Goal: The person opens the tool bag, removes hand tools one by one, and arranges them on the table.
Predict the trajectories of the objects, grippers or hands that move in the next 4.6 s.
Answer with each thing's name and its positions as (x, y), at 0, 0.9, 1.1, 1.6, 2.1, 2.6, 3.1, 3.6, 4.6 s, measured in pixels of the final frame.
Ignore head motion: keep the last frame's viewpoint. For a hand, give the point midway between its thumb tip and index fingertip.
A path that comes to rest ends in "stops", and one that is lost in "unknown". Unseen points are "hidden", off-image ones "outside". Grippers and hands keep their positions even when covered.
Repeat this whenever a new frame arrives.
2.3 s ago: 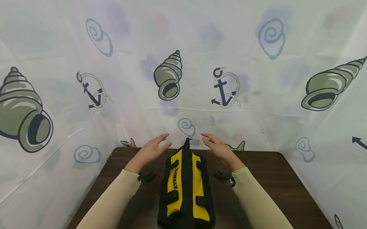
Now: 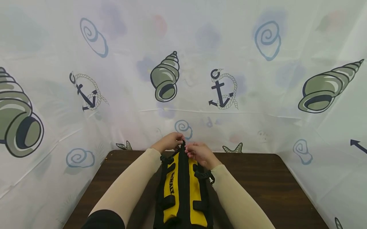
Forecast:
left hand: (179, 143) (179, 143) (179, 142) (180, 142) (179, 141) (178, 141) (173, 153) (175, 161) (155, 168)
right hand: (181, 147) (181, 170) (181, 174) (181, 199) outside outside (189, 190) (184, 166) (202, 172)

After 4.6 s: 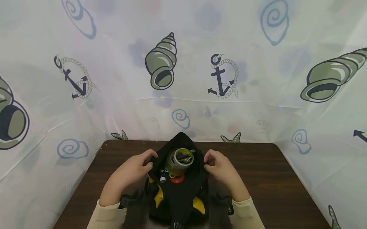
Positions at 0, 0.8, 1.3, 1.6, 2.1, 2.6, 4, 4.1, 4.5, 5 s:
left hand: (152, 160) (137, 156) (151, 156) (155, 153) (156, 157) (157, 159) unknown
right hand: (200, 164) (217, 156) (210, 156) (208, 156) (193, 155) (174, 141) (177, 157) stops

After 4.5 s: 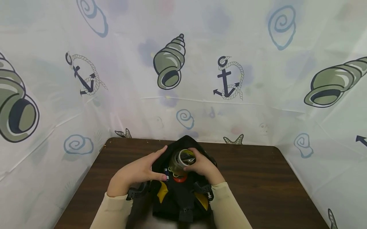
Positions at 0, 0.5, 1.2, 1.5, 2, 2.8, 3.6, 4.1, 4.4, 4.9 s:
white tape roll with yellow core: (187, 157) (186, 157) (188, 151) (192, 149) (206, 150) (233, 152) (229, 159) stops
right hand: (181, 158) (182, 158) (184, 150) (188, 149) (204, 150) (229, 153) (226, 158) (228, 160) (228, 160) (234, 157)

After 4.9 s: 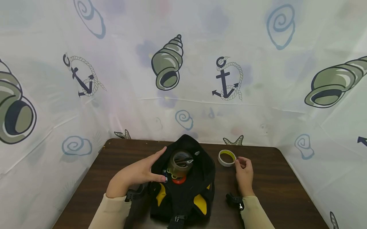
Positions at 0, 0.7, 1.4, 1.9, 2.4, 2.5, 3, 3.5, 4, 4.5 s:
right hand: (233, 158) (210, 149) (179, 141) (169, 147) (174, 158) (175, 160) (179, 161) (179, 165) (179, 164) (183, 156)

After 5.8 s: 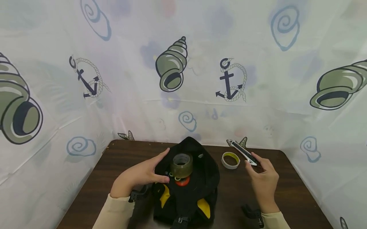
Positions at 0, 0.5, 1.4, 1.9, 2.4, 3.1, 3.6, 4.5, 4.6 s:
black and white utility knife: (243, 152) (252, 165) (247, 165) stops
right hand: (243, 157) (250, 167) (243, 170) (244, 167) (247, 161) (217, 160) (188, 161) (177, 155) (177, 156)

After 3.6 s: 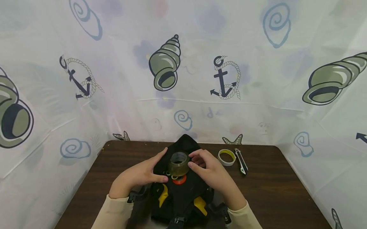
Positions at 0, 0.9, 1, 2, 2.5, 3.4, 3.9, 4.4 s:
clear tan packing tape roll: (179, 163) (178, 163) (178, 163) (178, 166) (177, 168) (180, 165) (189, 158) (212, 155)
right hand: (184, 160) (173, 154) (173, 155) (177, 159) (175, 161) (175, 161) (184, 154) (210, 153)

